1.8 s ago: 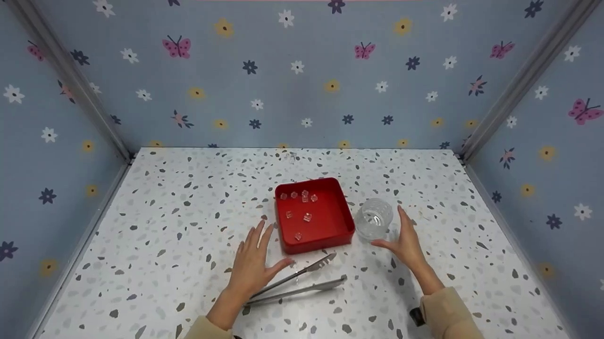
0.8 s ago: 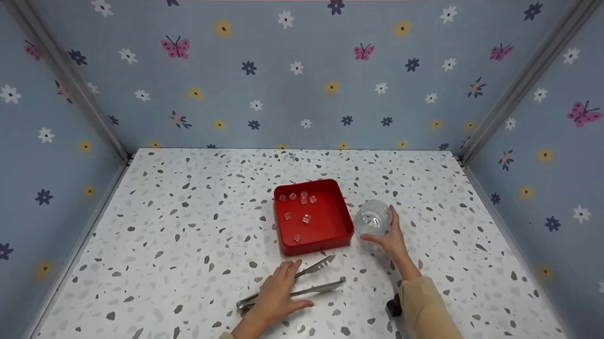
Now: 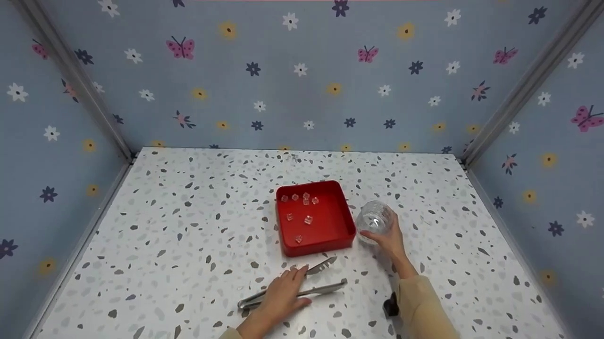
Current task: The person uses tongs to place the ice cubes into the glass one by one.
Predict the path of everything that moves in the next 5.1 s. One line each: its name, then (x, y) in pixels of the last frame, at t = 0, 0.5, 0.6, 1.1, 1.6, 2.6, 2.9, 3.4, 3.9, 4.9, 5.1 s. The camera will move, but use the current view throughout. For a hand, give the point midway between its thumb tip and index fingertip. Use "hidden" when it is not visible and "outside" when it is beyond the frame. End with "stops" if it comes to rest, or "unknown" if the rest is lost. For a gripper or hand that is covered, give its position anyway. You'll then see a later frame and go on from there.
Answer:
metal tongs: (293, 288) (292, 291) (292, 291) (291, 288) (281, 279) (267, 251) (267, 247) (271, 242) stops
clear glass: (375, 220) (374, 222) (374, 222) (375, 229) (374, 241) (364, 256) (360, 258) (349, 262) stops
left hand: (303, 278) (302, 282) (302, 282) (300, 278) (291, 264) (277, 232) (277, 231) (282, 233) stops
right hand: (367, 215) (367, 217) (367, 217) (368, 224) (366, 236) (356, 250) (353, 253) (342, 256) (339, 254) stops

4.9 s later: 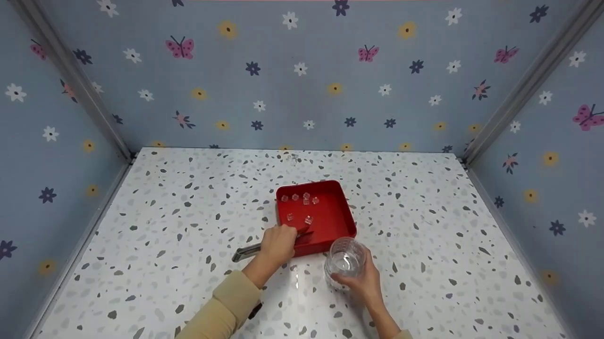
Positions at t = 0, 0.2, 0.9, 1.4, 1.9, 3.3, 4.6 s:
metal tongs: (275, 244) (274, 245) (272, 245) (275, 246) (290, 253) (309, 256) (291, 243)
clear ice cube: hidden hidden hidden (313, 227) (332, 232) hidden hidden
left hand: (284, 237) (284, 237) (280, 238) (283, 240) (302, 242) (320, 244) (298, 228)

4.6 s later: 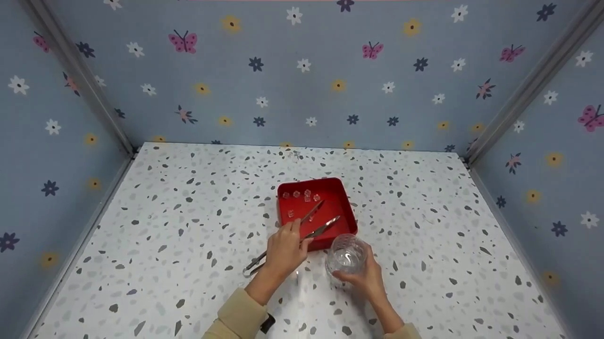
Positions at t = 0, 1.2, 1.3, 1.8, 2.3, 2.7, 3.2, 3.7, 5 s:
clear ice cube: (311, 218) (311, 218) (311, 218) (311, 218) (310, 218) (311, 219) (312, 218) (314, 216) (329, 221)

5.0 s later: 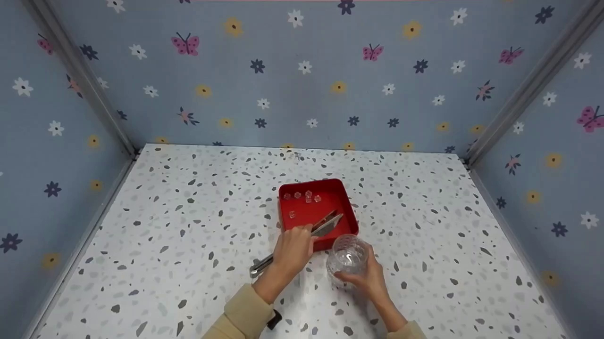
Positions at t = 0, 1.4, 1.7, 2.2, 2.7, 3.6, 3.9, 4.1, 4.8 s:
metal tongs: (297, 243) (308, 257) (305, 257) (296, 250) (287, 244) (279, 231) (280, 230) (281, 229) (283, 226)
left hand: (307, 232) (319, 249) (317, 245) (306, 236) (296, 231) (286, 219) (285, 217) (285, 216) (291, 215)

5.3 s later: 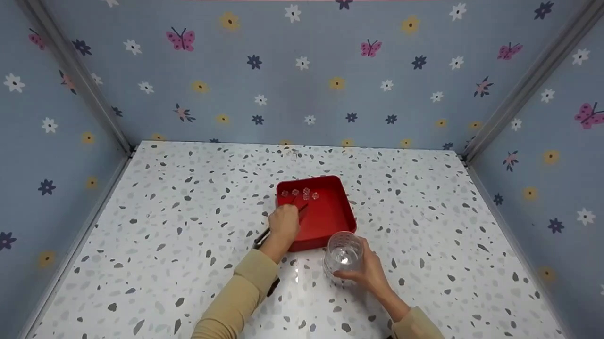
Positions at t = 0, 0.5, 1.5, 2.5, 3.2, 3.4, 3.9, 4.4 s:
metal tongs: (281, 223) (280, 223) (276, 225) (282, 232) (294, 247) (298, 251) (304, 256) (306, 252)
clear ice cube: hidden hidden hidden (314, 208) (335, 222) (339, 227) hidden hidden
left hand: (287, 214) (286, 212) (283, 215) (291, 221) (306, 235) (309, 239) (317, 245) (318, 238)

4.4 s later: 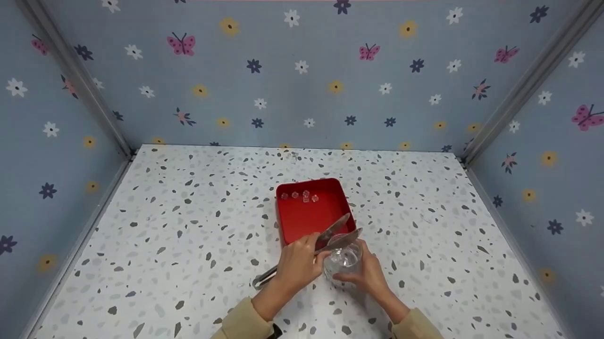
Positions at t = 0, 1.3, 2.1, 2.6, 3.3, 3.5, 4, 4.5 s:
metal tongs: (306, 254) (294, 230) (293, 216) (295, 214) stops
left hand: (318, 240) (301, 216) (298, 202) (299, 203) (301, 203) stops

